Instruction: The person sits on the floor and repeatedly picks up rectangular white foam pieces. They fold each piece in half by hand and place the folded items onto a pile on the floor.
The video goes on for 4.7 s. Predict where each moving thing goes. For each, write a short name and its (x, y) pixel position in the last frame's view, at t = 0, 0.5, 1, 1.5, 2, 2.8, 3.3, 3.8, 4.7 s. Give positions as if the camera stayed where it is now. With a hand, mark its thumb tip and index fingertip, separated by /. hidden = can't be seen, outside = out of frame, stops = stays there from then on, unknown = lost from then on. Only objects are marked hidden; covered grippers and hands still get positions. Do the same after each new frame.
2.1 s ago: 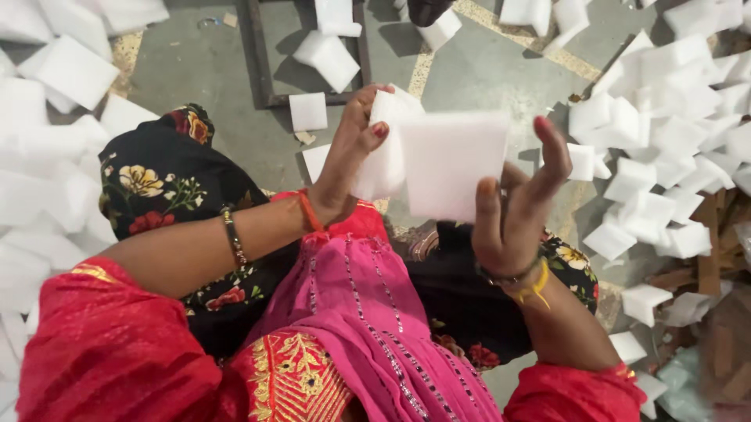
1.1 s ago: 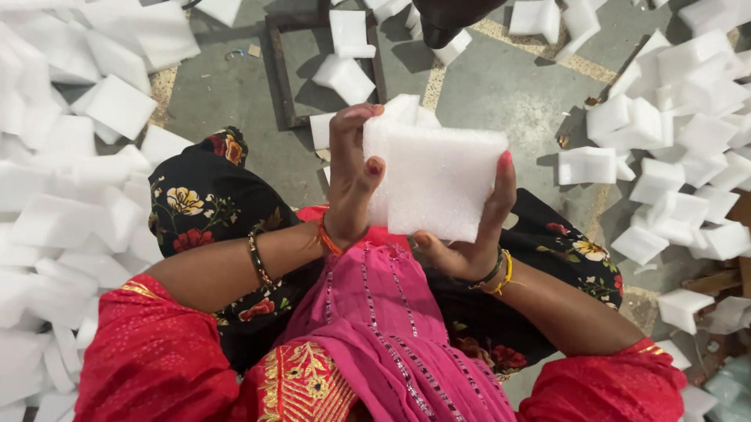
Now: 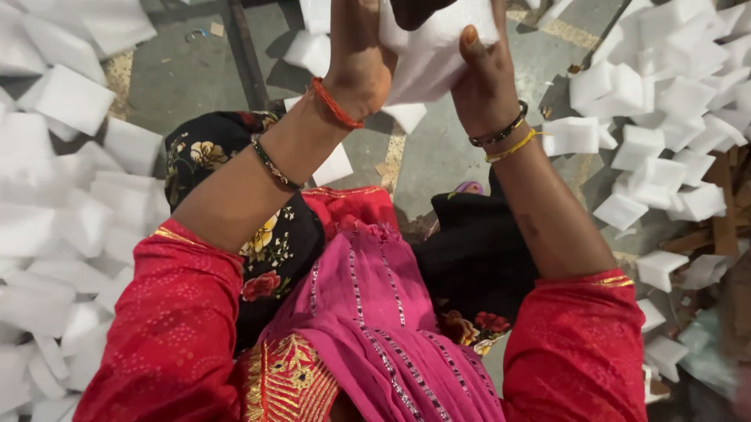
flat white foam square: (393, 35) (361, 134) (353, 151) (358, 140) (353, 113) (360, 131) (387, 69) (378, 79) (380, 166)
L-shaped white foam piece: (440, 49) (427, 144) (431, 184) (427, 128) (427, 107) (416, 112) (419, 66) (417, 75) (441, 173)
left hand: outside (356, 161)/(349, 83) (383, 235)/(352, 136) (403, 228)/(343, 71) (407, 194)/(343, 57) (351, 137)/(342, 63) (392, 54)/(407, 39) (348, 44)/(368, 23) (421, 257)/(390, 154)
right hand: (465, 43)/outside (403, 203)/(490, 116) (403, 234)/(489, 169) (433, 210)/(500, 88) (408, 197)/(506, 85) (394, 154)/(474, 73) (431, 36)/(434, 20) (433, 47)/(469, 2) (420, 232)/(444, 191)

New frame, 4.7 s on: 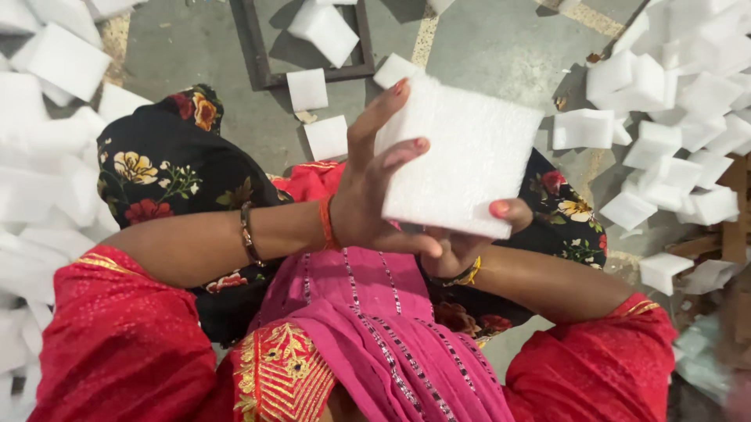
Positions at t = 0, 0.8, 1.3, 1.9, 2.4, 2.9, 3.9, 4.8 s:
flat white foam square: (401, 147) (367, 219) (371, 227) (346, 76) (372, 34) (346, 182) (350, 205) (345, 199)
L-shaped white foam piece: (467, 158) (417, 180) (430, 210) (415, 83) (445, 44) (418, 177) (409, 187) (407, 180)
left hand: (441, 249)/(418, 136) (378, 132)/(428, 159) (380, 188)/(419, 173) (302, 19)/(325, 33) outside (358, 58)/(423, 101) (363, 90)/(399, 116) (360, 97)/(393, 120)
right hand: (436, 219)/(464, 177) (433, 185)/(432, 134) (434, 197)/(442, 176) (442, 53)/(436, 44) (480, 13)/outside (439, 167)/(431, 125) (432, 162)/(428, 145) (427, 170)/(420, 139)

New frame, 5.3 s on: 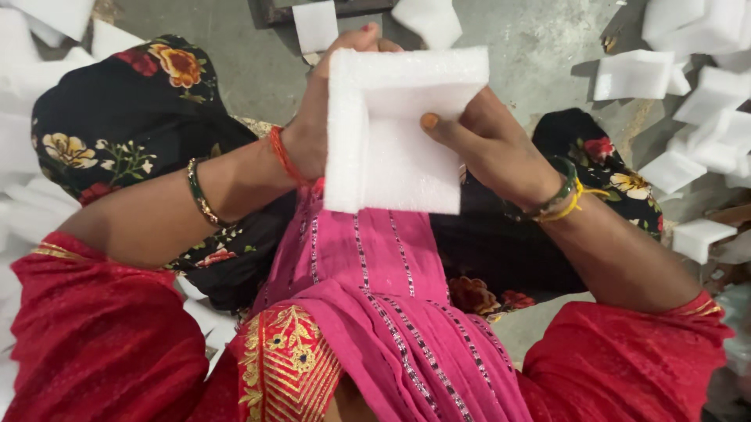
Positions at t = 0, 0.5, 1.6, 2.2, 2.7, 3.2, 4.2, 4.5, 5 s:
flat white foam square: (345, 131) (513, 108) hidden hidden hidden hidden hidden hidden hidden
L-shaped white foam piece: (417, 127) (551, 102) hidden hidden hidden hidden hidden hidden hidden
flat white foam square: hidden hidden hidden hidden (263, 50) (287, 122) (282, 67) (286, 54) (289, 73)
L-shaped white foam piece: outside outside outside (37, 1) (293, 84) (368, 144) (374, 103) (369, 97) (346, 79)
left hand: (365, 28)/(399, 63) (334, 63)/(353, 83) (334, 110)/(327, 110) (84, 64)/(45, 42) (196, 61)/(284, 32) (275, 69)/(326, 61) (272, 116)/(254, 32) (282, 100)/(262, 35) (280, 67)/(286, 8)
right hand: (429, 122)/(425, 87) (559, 110)/(579, 114) outside outside (349, 129)/(381, 87) (347, 184)/(381, 127) (340, 191)/(475, 63) (341, 184)/(465, 55) (345, 159)/(444, 43)

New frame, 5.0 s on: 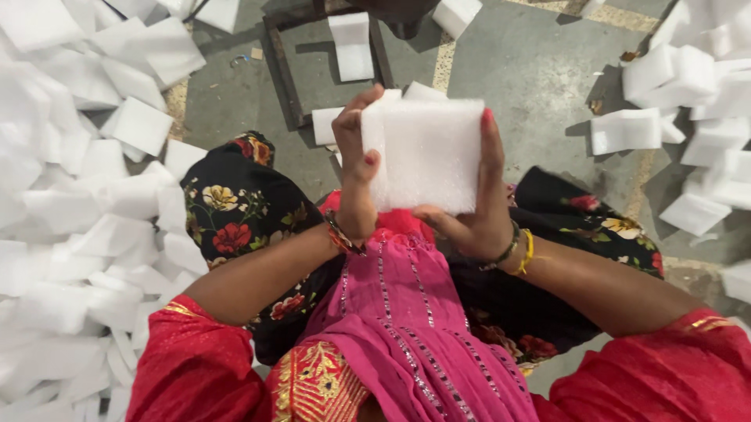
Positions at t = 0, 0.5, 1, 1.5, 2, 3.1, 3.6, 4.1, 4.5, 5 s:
flat white foam square: (374, 155) (398, 44) (392, 114) (380, 185) (368, 169) (399, 53) (390, 104) (384, 165) (389, 156) (374, 159)
L-shaped white foam piece: (433, 155) (448, 44) (443, 107) (441, 187) (422, 156) (439, 44) (437, 97) (439, 167) (452, 157) (430, 153)
left hand: (371, 151)/(369, 111) outside (362, 97)/(387, 58) (387, 192)/(393, 149) (421, 230)/(366, 110) outside (385, 75)/(408, 44) (361, 195)/(399, 132) (360, 175)/(400, 114) (418, 228)/(373, 102)
right hand: (416, 217)/(496, 121) (465, 36)/outside (430, 163)/(498, 67) (418, 249)/(498, 164) (441, 195)/(471, 95) (447, 29)/outside (443, 100)/(485, 51) (420, 219)/(470, 203) (413, 210)/(471, 172) (470, 164)/(457, 134)

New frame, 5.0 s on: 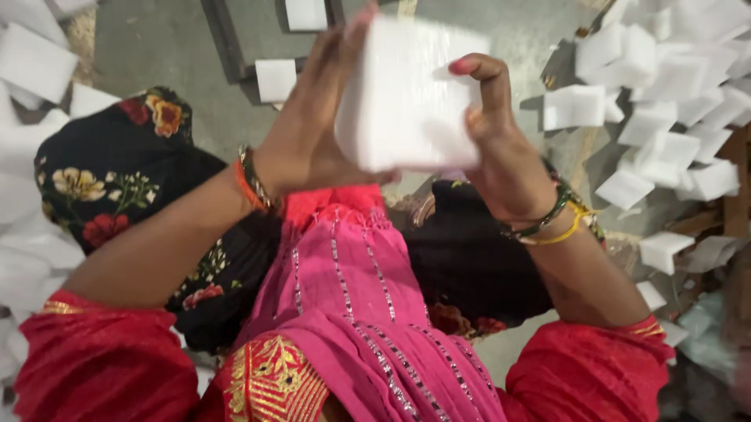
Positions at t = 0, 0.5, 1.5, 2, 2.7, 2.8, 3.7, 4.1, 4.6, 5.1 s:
flat white foam square: (356, 96) (352, 105) (361, 147) (369, 200) (526, 56) (632, 25) hidden hidden hidden hidden
L-shaped white foam piece: (422, 94) (415, 102) (437, 151) (432, 179) (566, 40) (680, 7) hidden hidden hidden hidden
flat white foam square: hidden hidden hidden hidden hidden hidden hidden (118, 87) (295, 112) (290, 33)
L-shaped white foam piece: (393, 49) (393, 49) (393, 49) (393, 49) (393, 49) (393, 49) (393, 49) (421, 11) (412, 25) (372, 26)
left hand: (399, 182)/(360, 20) (346, 77)/(354, 48) (381, 53)/(435, 89) (388, 126)/(422, 148) (336, 193)/(344, 195) (333, 192)/(342, 194) (238, 98)/(238, 96) (186, 136)/(148, 91) (271, 78)/(287, 60) (272, 22)/(275, 10)
right hand: (471, 108)/(455, 73) (424, 122)/(462, 37) (409, 206)/(395, 203) (404, 226)/(395, 235) (548, 86)/(548, 69) (597, 67)/(601, 47) (427, 80)/(420, 57) (428, 59)/(435, 24) (416, 72)/(427, 43) outside

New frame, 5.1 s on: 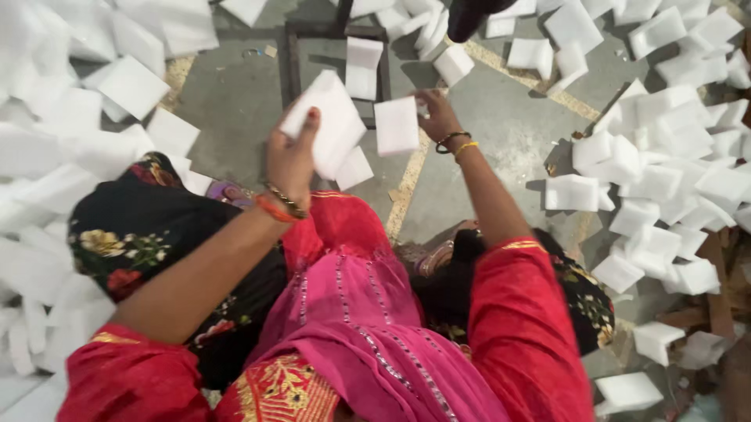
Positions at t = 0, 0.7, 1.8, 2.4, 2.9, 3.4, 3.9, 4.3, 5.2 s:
flat white foam square: (325, 123) (369, 226) (368, 166) (404, 104) (397, 119) (359, 165) (357, 166) (351, 181) (378, 176)
L-shaped white foam piece: (397, 125) (382, 222) (389, 156) (446, 77) (462, 76) (386, 175) (380, 179) (388, 160) (404, 145)
left hand: (314, 114)/(315, 106) (383, 162)/(427, 191) (366, 167)/(380, 103) (378, 65)/(418, 45) (368, 98)/(393, 66) (353, 195)/(368, 153) (358, 196)/(368, 153) (390, 239)/(355, 123) (396, 230)/(386, 155)
right hand: (417, 106)/(415, 88) (403, 249)/(394, 250) (406, 231)/(474, 163) (451, 136)/(489, 74) (434, 171)/(492, 112) (390, 244)/(448, 175) (388, 245)/(443, 175) (407, 230)/(451, 136) (409, 213)/(469, 150)

